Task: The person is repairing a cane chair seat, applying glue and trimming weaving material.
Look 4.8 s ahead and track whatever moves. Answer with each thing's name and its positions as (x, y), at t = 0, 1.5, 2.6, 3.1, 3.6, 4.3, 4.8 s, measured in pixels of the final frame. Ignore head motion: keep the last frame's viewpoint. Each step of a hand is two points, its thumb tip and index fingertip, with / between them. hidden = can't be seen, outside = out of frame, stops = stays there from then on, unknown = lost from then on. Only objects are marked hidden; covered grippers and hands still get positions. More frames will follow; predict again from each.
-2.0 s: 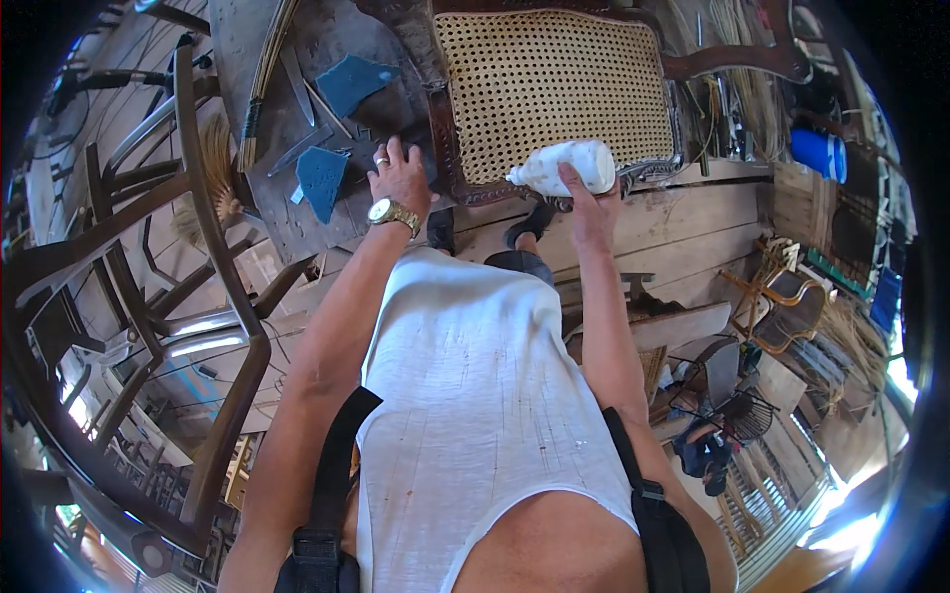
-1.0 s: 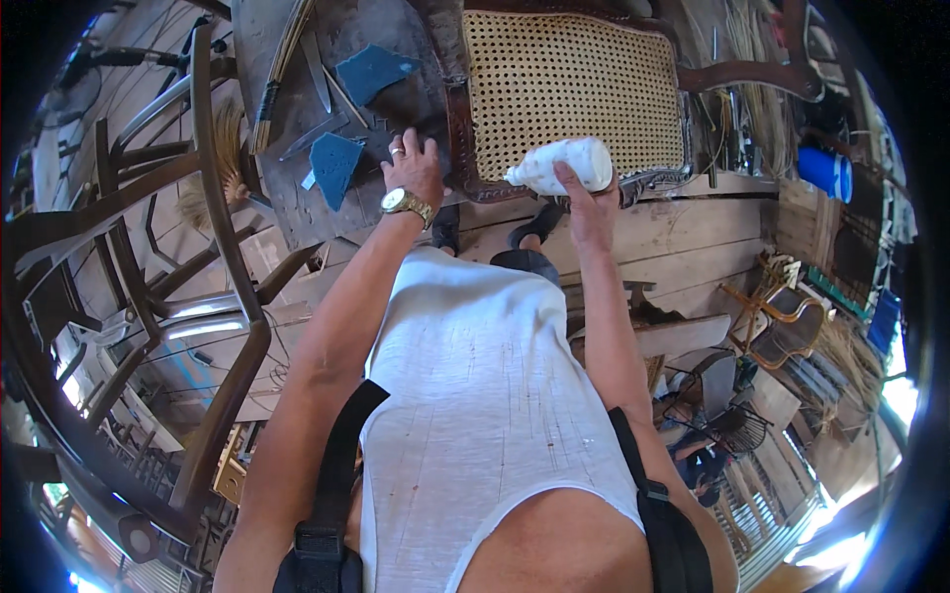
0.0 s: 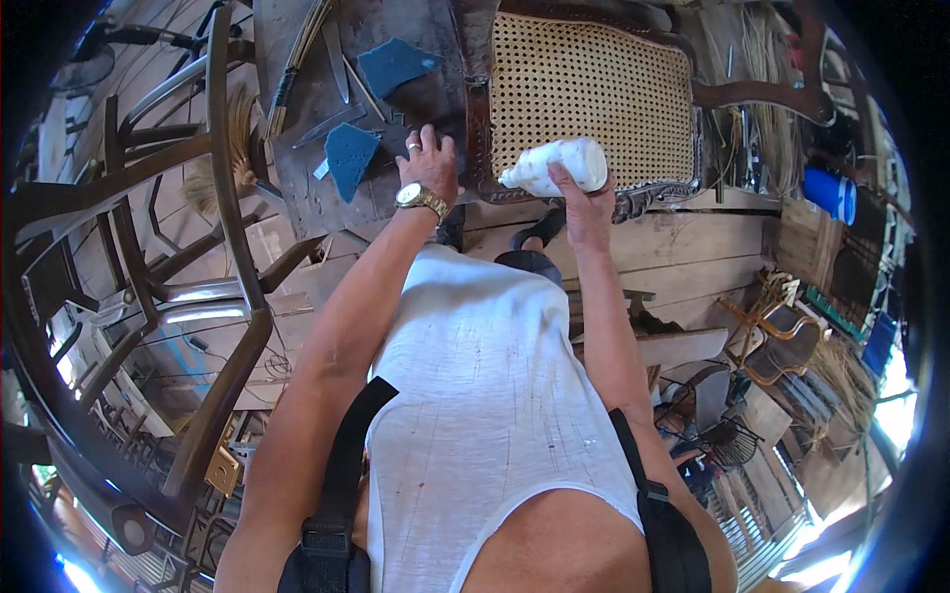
white glue bottle: (558, 168) (553, 138) (551, 124) (548, 126) (549, 129) (548, 143) (547, 150)
right hand: (554, 166)/(573, 148) (548, 138)/(572, 120) (546, 121)/(575, 104) (542, 123)/(566, 107) (543, 127)/(569, 112) (538, 140)/(565, 124) (537, 145)/(564, 128)

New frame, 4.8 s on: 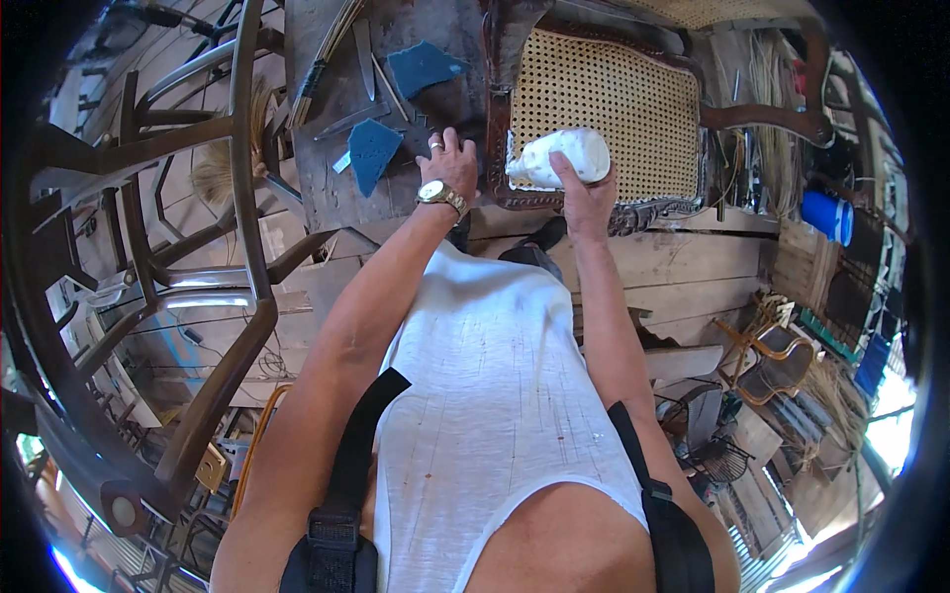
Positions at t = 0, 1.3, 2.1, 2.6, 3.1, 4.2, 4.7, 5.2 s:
white glue bottle: (563, 160) (587, 172) (579, 163) (581, 145) (576, 123) (654, 203) (726, 267) (637, 211)
left hand: (473, 190)/(466, 147) (473, 190)/(466, 147) (494, 110)/(475, 110) (488, 145)/(476, 128) (489, 148)/(476, 129) (470, 129)/(464, 123) (462, 135)/(457, 130) (622, 229)/(593, 188)
right hand: (555, 155)/(579, 140) (605, 168)/(598, 165) (594, 160)/(591, 156) (594, 142)/(594, 139) (582, 120)/(589, 116) (665, 211)/(632, 183) (728, 285)/(718, 259) (617, 187)/(579, 190)

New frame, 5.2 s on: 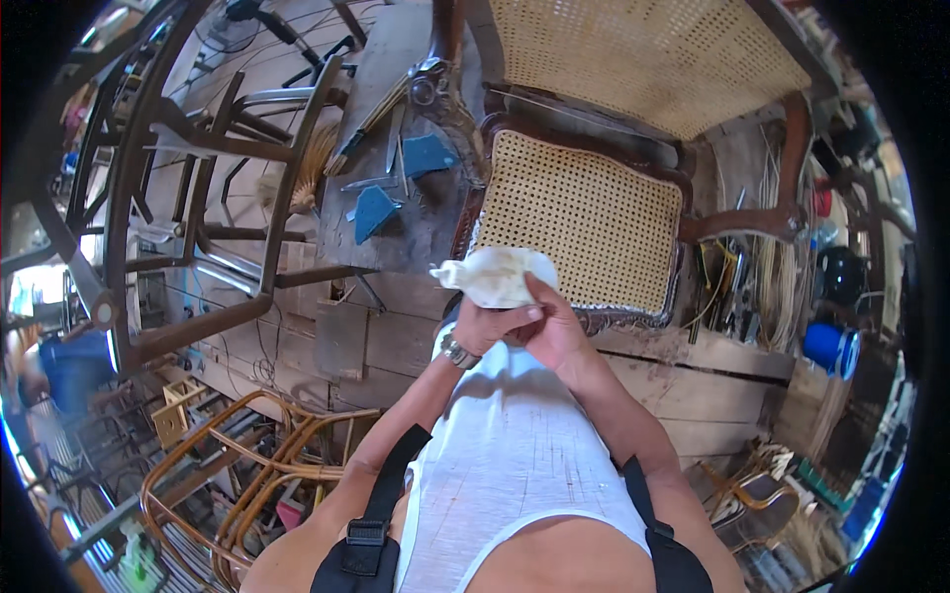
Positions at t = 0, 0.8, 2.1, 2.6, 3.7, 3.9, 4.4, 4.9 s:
white glue bottle: (499, 277) (363, 77) hidden (384, 90) (384, 90) (384, 90) hidden hidden
left hand: (535, 314)/(522, 276) (388, 92)/(370, 81) (457, 239)/(466, 213) (445, 239)/(474, 214) (441, 277)/(469, 243) (442, 286)/(466, 249) (458, 301)/(464, 258) (481, 306)/(462, 261)
right hand: (535, 274)/(506, 274) (596, 418)/(589, 423) (642, 346)/(647, 342) (626, 357)/(628, 356) (619, 344)/(623, 343) (623, 341)/(625, 340) (783, 247)/(793, 238) (788, 138)/(815, 137)

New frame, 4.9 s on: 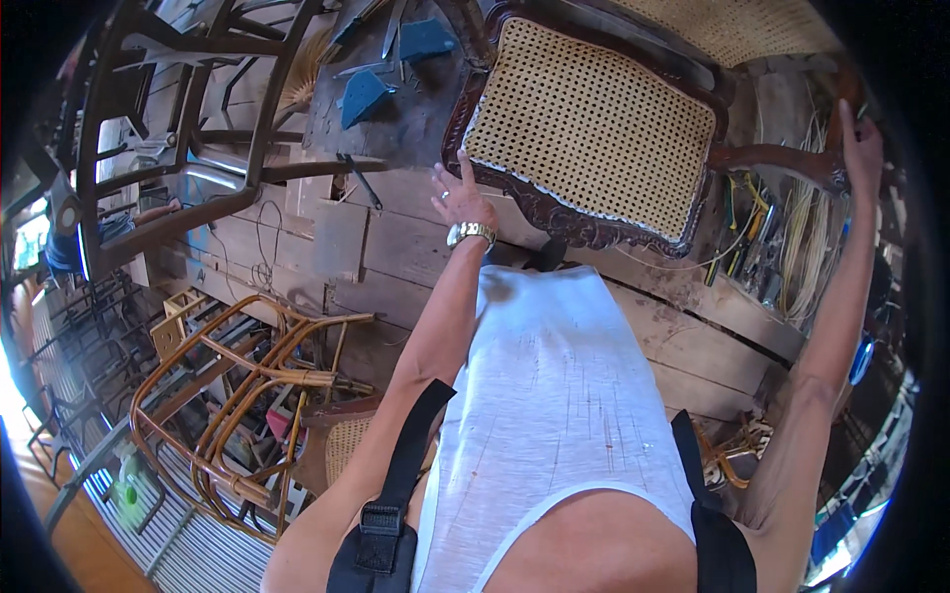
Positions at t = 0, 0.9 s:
left hand: (478, 203)/(460, 152) (507, 207)/(507, 170)

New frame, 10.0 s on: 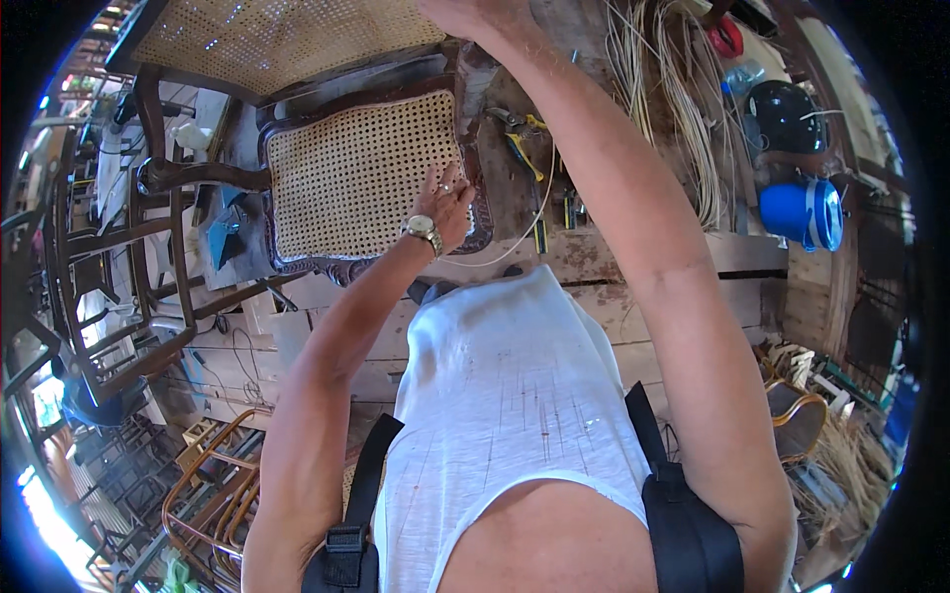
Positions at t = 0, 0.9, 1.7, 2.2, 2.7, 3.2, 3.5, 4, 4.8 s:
left hand: (459, 213)/(465, 187) (458, 197)/(460, 164) (518, 237)/(511, 207) (530, 246)/(510, 210) (529, 244)/(501, 215) (315, 310)/(313, 328) (269, 263)/(287, 282) (281, 264)/(288, 272) (251, 256)/(254, 261)

